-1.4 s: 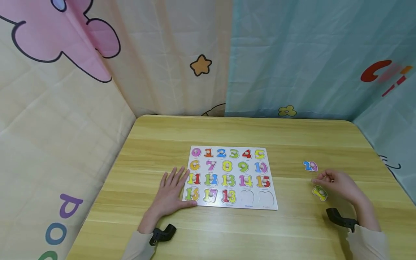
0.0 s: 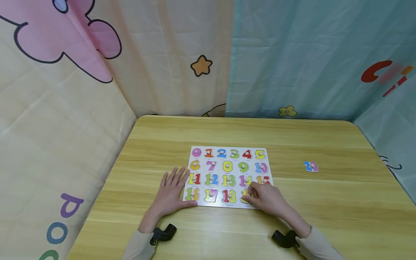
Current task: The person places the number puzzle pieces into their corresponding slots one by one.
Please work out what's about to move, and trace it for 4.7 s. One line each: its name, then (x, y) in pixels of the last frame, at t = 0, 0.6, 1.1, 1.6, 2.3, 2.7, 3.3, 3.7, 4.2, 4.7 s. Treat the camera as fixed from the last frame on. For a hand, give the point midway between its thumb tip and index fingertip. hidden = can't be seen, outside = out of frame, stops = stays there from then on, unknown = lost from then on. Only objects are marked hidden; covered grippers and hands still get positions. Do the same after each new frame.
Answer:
blue-pink number 20 puzzle piece: (311, 167) (311, 167) (311, 167) (310, 166) (308, 167) (275, 184) (264, 197) stops
right hand: (246, 200) (246, 200) (256, 193) (310, 162) (308, 168) (277, 185) (265, 201) stops

